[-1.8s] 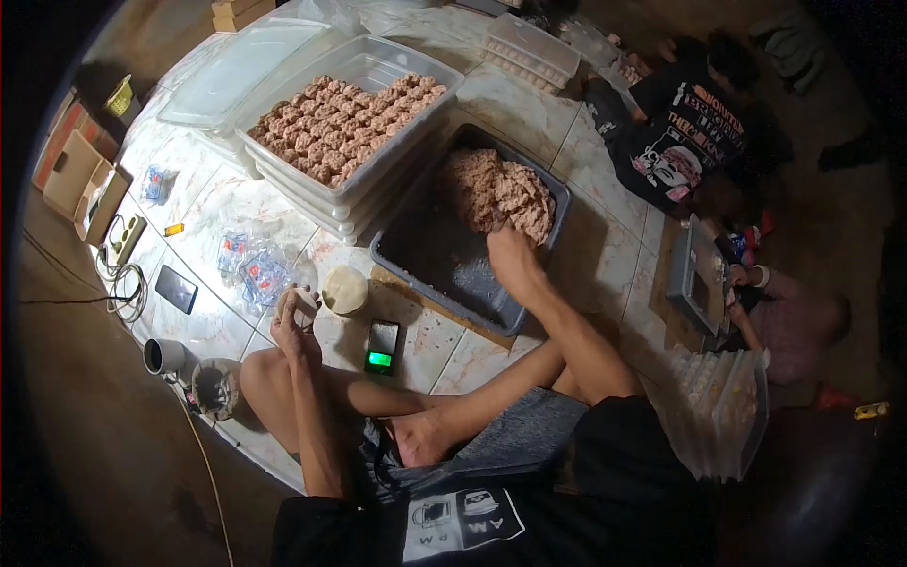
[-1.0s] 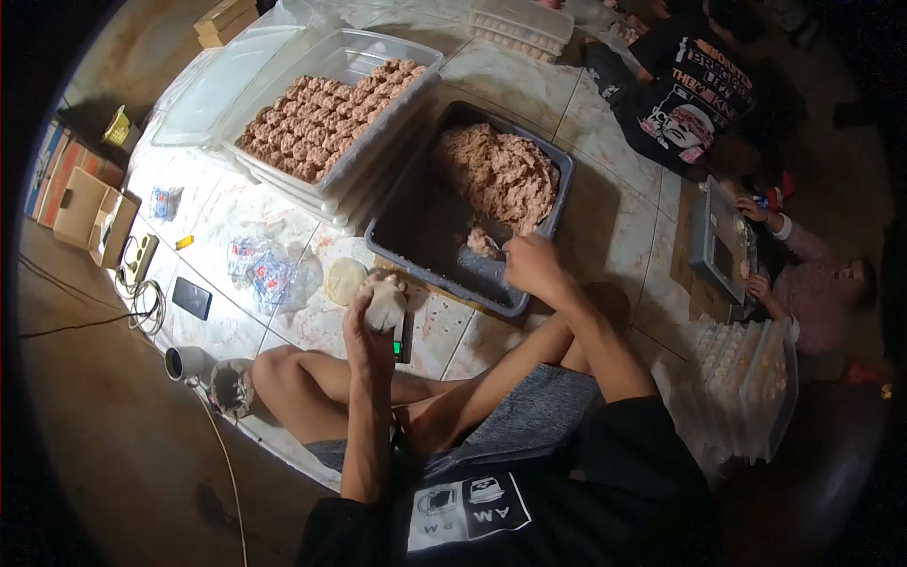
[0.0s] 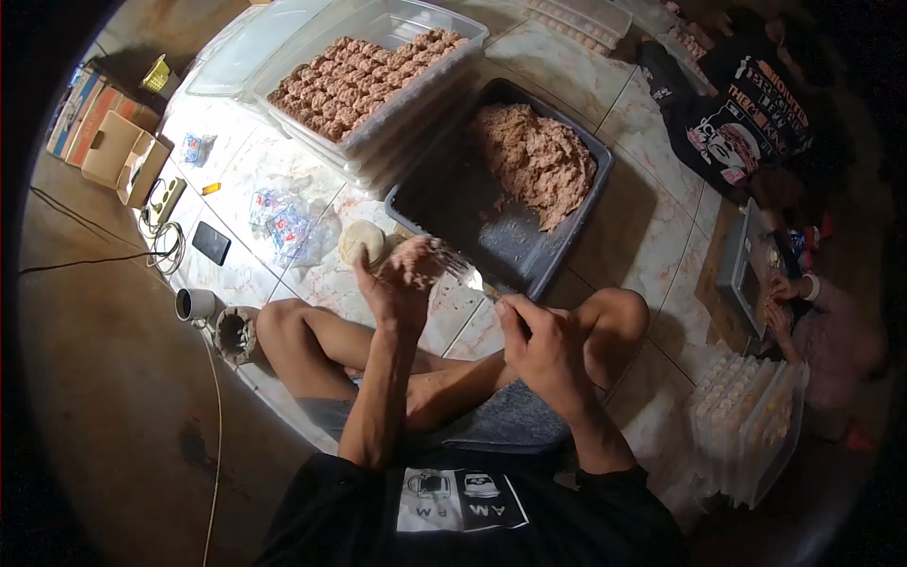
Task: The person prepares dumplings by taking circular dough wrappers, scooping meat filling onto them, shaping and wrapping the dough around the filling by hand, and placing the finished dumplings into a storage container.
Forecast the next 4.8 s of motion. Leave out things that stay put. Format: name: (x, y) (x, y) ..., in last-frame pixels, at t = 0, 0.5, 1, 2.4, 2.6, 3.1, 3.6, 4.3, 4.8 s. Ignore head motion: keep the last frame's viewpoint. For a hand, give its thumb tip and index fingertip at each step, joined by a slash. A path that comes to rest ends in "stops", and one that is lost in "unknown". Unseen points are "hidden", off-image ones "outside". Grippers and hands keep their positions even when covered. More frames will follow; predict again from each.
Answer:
blue-handled metal fork: (488, 289) (455, 296) (508, 273) (507, 303) (515, 305) (535, 300) (547, 302) (552, 263) (496, 313)
round dumpling wrapper with meat filling: (412, 265) (401, 267) (417, 282) (438, 281) (451, 262) (446, 267) (437, 274) (461, 290) (455, 286)
left hand: (356, 245)/(415, 237) (342, 257)/(405, 244) (376, 253)/(422, 242) (491, 293)/(463, 264) (492, 301)/(469, 253) (489, 291)/(466, 275) (478, 283)/(456, 276) (483, 304)/(462, 279) (463, 307)/(459, 286)
right hand: (498, 307)/(502, 313) (463, 308)/(470, 312) (492, 281)/(504, 272) (533, 326)/(527, 309) (530, 327)/(526, 309) (546, 323)/(541, 303) (557, 315)/(558, 308) (565, 266)/(569, 274) (505, 323)/(512, 327)

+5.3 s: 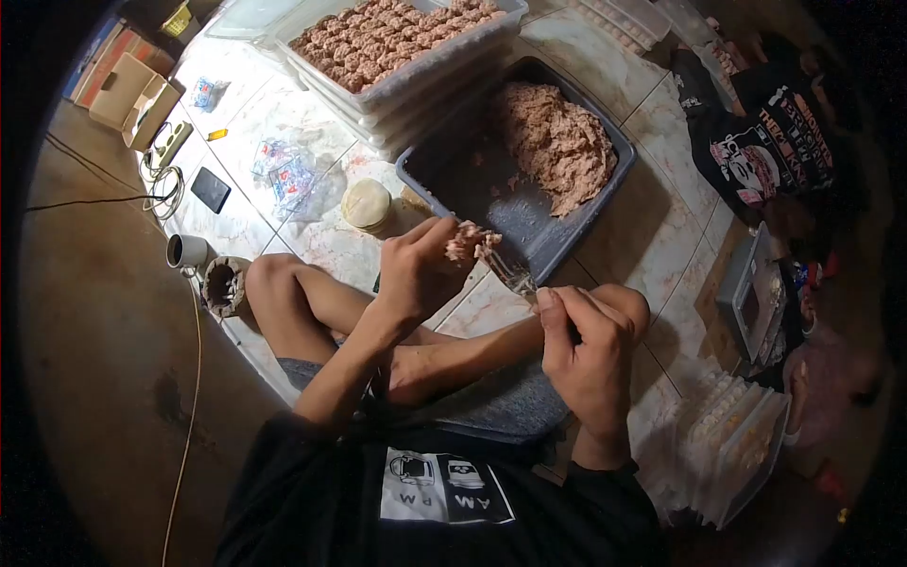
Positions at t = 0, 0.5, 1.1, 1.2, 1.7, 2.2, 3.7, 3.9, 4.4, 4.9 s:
blue-handled metal fork: (531, 295) (578, 190) (522, 277) (536, 279) (525, 268) (521, 276) (534, 213) (533, 209) (528, 200) (495, 227)
round dumpling wrapper with meat filling: (466, 244) (463, 244) (464, 245) (472, 248) (455, 235) (453, 249) (396, 256) (398, 254) (376, 257) (376, 257)
round dumpling wrapper with meat filling: hidden hidden hidden hidden hidden hidden (367, 202) (367, 202) (367, 202) (348, 209)
left hand: (476, 242)/(456, 248) (483, 261)/(470, 239) (494, 258)/(483, 242) (486, 271)/(478, 252) (485, 253)/(474, 235) (465, 260)/(454, 240) (399, 266)/(393, 242) (404, 265)/(392, 240) (365, 217)/(347, 208) (372, 206)/(367, 199)
right hand: (540, 291)/(549, 305) (597, 197)/(593, 204) (552, 291)/(538, 268) (554, 296)/(539, 270) (558, 289)/(541, 259) (554, 297)/(536, 272) (528, 229)/(531, 230) (530, 222)/(534, 213) (530, 214)/(533, 209) (501, 227)/(495, 221)

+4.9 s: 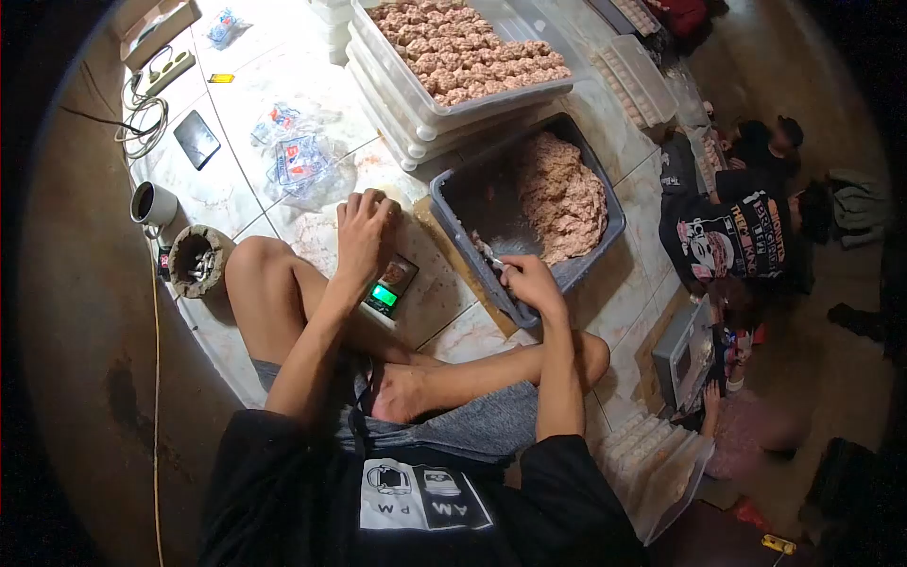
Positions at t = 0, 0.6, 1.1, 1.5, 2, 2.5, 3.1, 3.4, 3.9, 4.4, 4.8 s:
blue-handled metal fork: (497, 264) (518, 220) (517, 238) (504, 311) (525, 327) (488, 316) (478, 311) (535, 224) (527, 184) (499, 306) (508, 314)
round dumpling wrapper with meat filling: (368, 213) (345, 218) (401, 256) (454, 272) (462, 275) (453, 285) (422, 281) (415, 275) (365, 287) (416, 268) (441, 302)
left hand: (397, 218)/(393, 209) (314, 191)/(361, 185) (378, 227)/(416, 229) (408, 238)/(469, 257) (433, 237)/(479, 254) (429, 242)/(482, 272) (397, 240)/(446, 259) (393, 242)/(431, 244) (345, 250)/(386, 249) (365, 225)/(436, 241) (426, 256)/(456, 260)
right hand: (506, 266)/(498, 258) (514, 224)/(518, 212) (532, 254)/(525, 239) (511, 317)/(505, 302) (534, 337)/(531, 324) (498, 329)/(492, 317) (496, 317)/(492, 292) (535, 243)/(535, 224) (523, 196)/(526, 180) (506, 317)/(499, 302) (491, 309)/(500, 306)

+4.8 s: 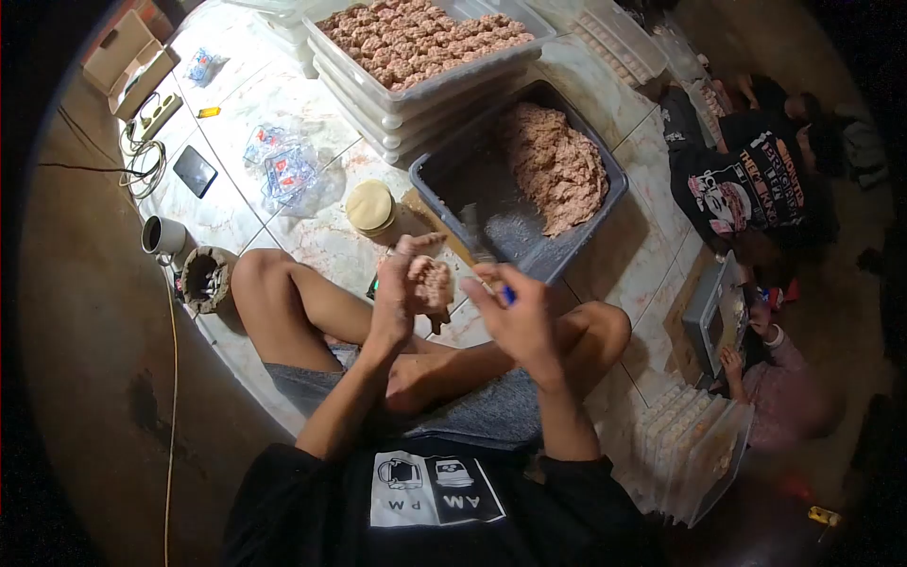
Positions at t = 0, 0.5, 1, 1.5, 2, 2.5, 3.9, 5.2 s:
blue-handled metal fork: (495, 285) (539, 246) (506, 289) (512, 299) (496, 308) (505, 296) (487, 312) (528, 226)
round dumpling wrapper with meat filling: (431, 283) (429, 264) (424, 262) (434, 271) (444, 276) (430, 256) (460, 276) (339, 237)
left hand: (398, 237)/(438, 239) (455, 277)/(442, 265) (457, 274)/(445, 261) (492, 310)/(454, 255) (487, 295)/(458, 265) (478, 281)/(447, 264) (461, 292)/(451, 267) (369, 237)/(352, 225)
right hand: (474, 282)/(486, 278) (546, 255)/(545, 243) (516, 299)/(506, 283) (520, 320)/(516, 303) (507, 329)/(500, 314) (515, 314)/(509, 309) (504, 320)/(506, 312) (528, 226)/(531, 225)

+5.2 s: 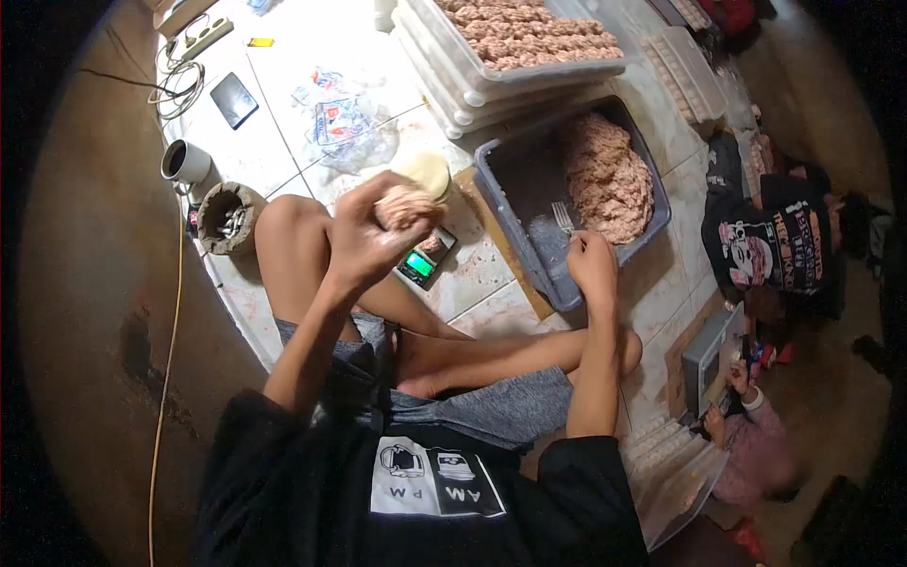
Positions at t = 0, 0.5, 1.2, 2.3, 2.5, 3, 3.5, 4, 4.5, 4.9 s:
blue-handled metal fork: (572, 235) (553, 229) (553, 229) (553, 229) (553, 229) (553, 229) (553, 229) (566, 222) (578, 215) (574, 253)
round dumpling wrapper with meat filling: (431, 242) (430, 231) outside hidden hidden hidden hidden hidden hidden hidden
round dumpling wrapper with meat filling: (405, 208) (331, 227) (465, 216) (450, 209) (589, 18) outside hidden hidden hidden hidden
round dumpling wrapper with meat filling: (425, 173) (425, 173) (425, 173) (425, 173) (425, 173) (425, 173) (384, 166) (459, 259) (448, 238) (450, 241)
left hand: (441, 216)/(422, 199) (389, 200)/(366, 204) (489, 231)/(467, 223) (441, 229)/(413, 147) (403, 181)/(412, 179) (439, 197)/(438, 174) (405, 161)/(399, 152) (475, 246)/(479, 248) (463, 226)/(470, 227) (455, 215)/(468, 217)
right hand: (577, 237)/(579, 236) (415, 253)/(418, 233) outside/(578, 5) (450, 206)/(438, 166) (584, 13)/(588, 4) outside (590, 69)/(606, 82) (608, 220)/(614, 209) (565, 227)/(564, 232) (589, 269)/(587, 265)

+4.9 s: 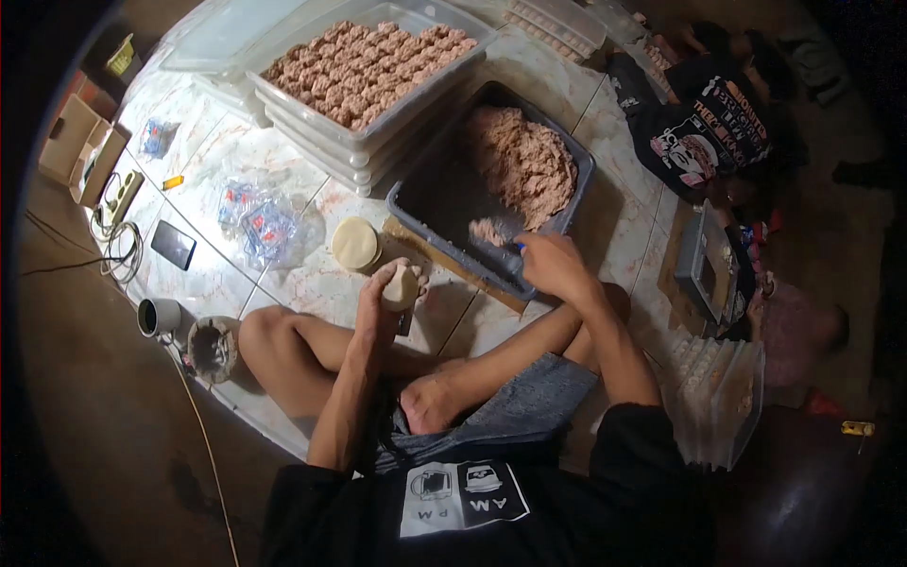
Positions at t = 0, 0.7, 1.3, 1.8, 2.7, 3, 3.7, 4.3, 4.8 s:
blue-handled metal fork: (512, 245) (519, 286) (493, 208) (444, 307) (433, 310) (444, 309) (517, 222) (456, 265) (467, 293)
round dumpling wrapper with meat filling: (401, 286) (383, 276) (416, 298) (411, 284) (405, 284) stops
left hand: (391, 265)/(405, 260) (405, 268)/(397, 268) (399, 270)/(422, 271) (374, 263)/(415, 257) (358, 270)/(409, 262) (353, 270)/(407, 263) (371, 263)/(411, 260) (359, 264)/(405, 259) (357, 265)/(411, 265)
right hand: (530, 252)/(528, 249) (520, 295)/(522, 295) (500, 216)/(503, 216) (454, 311)/(461, 316) (440, 314)/(447, 320) (452, 308)/(458, 313) (519, 236)/(521, 233) (461, 271)/(465, 277) (458, 297)/(473, 298)

